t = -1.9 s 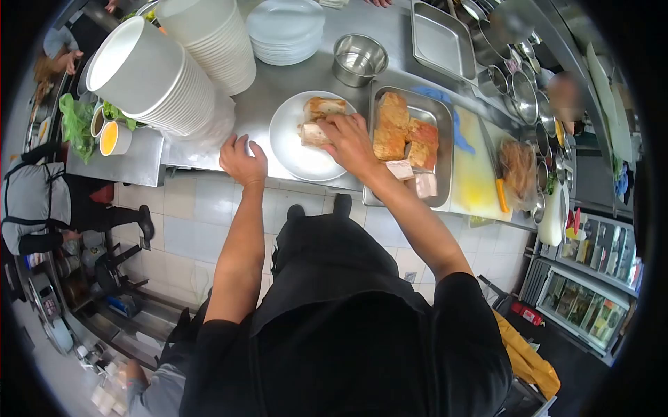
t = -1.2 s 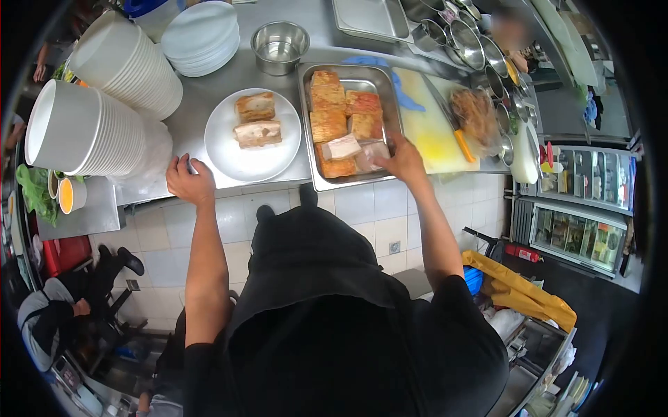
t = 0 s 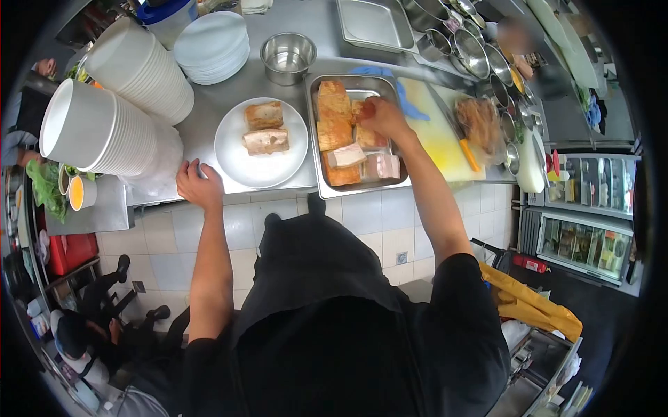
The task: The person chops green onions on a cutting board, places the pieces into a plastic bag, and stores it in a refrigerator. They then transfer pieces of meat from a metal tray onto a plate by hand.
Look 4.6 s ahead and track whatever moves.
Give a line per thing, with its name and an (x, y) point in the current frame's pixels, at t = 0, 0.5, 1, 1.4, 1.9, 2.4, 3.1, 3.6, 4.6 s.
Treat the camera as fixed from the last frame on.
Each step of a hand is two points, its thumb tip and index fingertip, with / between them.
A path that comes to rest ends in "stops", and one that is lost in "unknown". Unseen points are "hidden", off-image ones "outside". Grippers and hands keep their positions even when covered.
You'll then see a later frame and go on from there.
golden pork belly piece: (364, 111) (364, 107) (369, 91) (265, 168) (250, 162) (267, 164) stops
thick pork belly block: (369, 137) (369, 137) (369, 137) (369, 137) (369, 137) (369, 137) (378, 123) (367, 108) (230, 149)
right hand: (364, 118)/(368, 99) (360, 115)/(365, 93) (367, 108)/(372, 83) (273, 180)/(266, 148) (265, 177)/(256, 158) (331, 148)/(320, 127) (387, 116)/(378, 108) (378, 103)/(346, 98) (241, 148)/(222, 153)

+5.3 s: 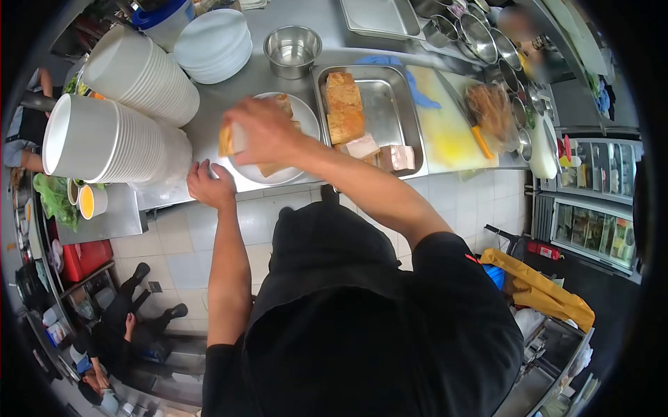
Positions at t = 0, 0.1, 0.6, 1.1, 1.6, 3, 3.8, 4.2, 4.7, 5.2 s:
round white plate: (274, 141) (274, 141) (274, 141) (274, 141) (274, 141) (274, 141) (274, 141) (271, 141) (273, 143) (279, 167)
pale browned pork belly strip: (276, 135) (276, 135) (276, 135) (276, 135) (276, 135) (276, 135) (276, 135) (279, 136) (286, 137) (284, 159)
golden pork belly piece: (273, 167) (273, 167) (273, 167) (273, 167) (273, 167) (273, 167) (273, 167) (282, 161) (282, 165) (302, 179)
thick pork belly block: (234, 139) (271, 111) (385, 107) stops
small pale pork belly piece: (359, 146) (359, 146) (359, 148) (371, 141) (382, 135) stops
pork belly piece with golden skin and white side: (345, 125) (345, 125) (345, 125) (345, 125) (341, 121) (250, 141) (238, 144) (241, 148) (245, 153) (258, 188)
short browned pork belly piece: (281, 103) (281, 103) (281, 103) (281, 103) (281, 103) (281, 103) (281, 103) (272, 112) (270, 114) (266, 143)
left hand: (214, 163)/(207, 159) (214, 163)/(207, 159) (214, 164)/(207, 160) (213, 164)/(206, 159) (212, 163)/(206, 159) (209, 164)/(202, 161) (218, 159)/(212, 156) (245, 167)/(236, 161) (264, 179)/(255, 177) (295, 203)/(288, 182)
right hand: (247, 151)/(237, 122) (277, 128)/(279, 86) (367, 138)/(371, 111) (361, 136)/(368, 113) (330, 135)/(350, 108) (255, 152)/(237, 132) (370, 179)/(373, 165) (372, 179)/(373, 167) (298, 130)/(297, 121) (363, 149)/(361, 141)

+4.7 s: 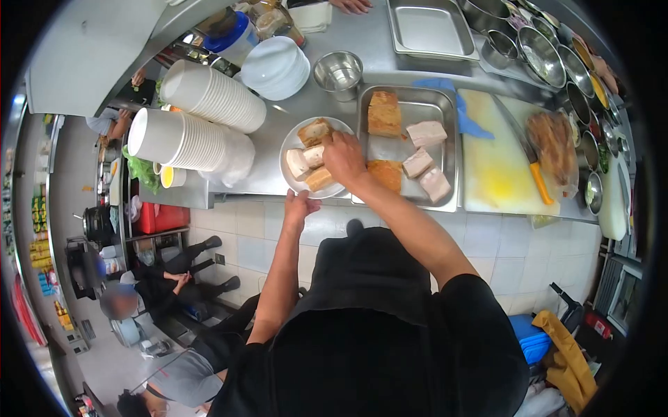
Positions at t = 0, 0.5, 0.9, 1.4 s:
round white plate: (318, 157) (317, 179) (311, 206) (293, 218)
pale browned pork belly strip: (315, 155) (320, 173) (313, 200) (290, 214)
golden pork belly piece: (320, 178) (333, 193) (325, 220) (305, 236)
pork belly piece with golden skin and white side: (296, 163) (298, 194) (291, 220) (274, 235)
short browned pork belly piece: (314, 132) (304, 158) (299, 183) (272, 196)
left hand: (305, 187)/(301, 184) (323, 213)/(326, 194) (313, 241)/(314, 221) (293, 258)/(296, 232)
right hand: (330, 150)/(330, 142) (388, 174)/(387, 166) (441, 154)/(442, 144) (319, 191)/(312, 178)

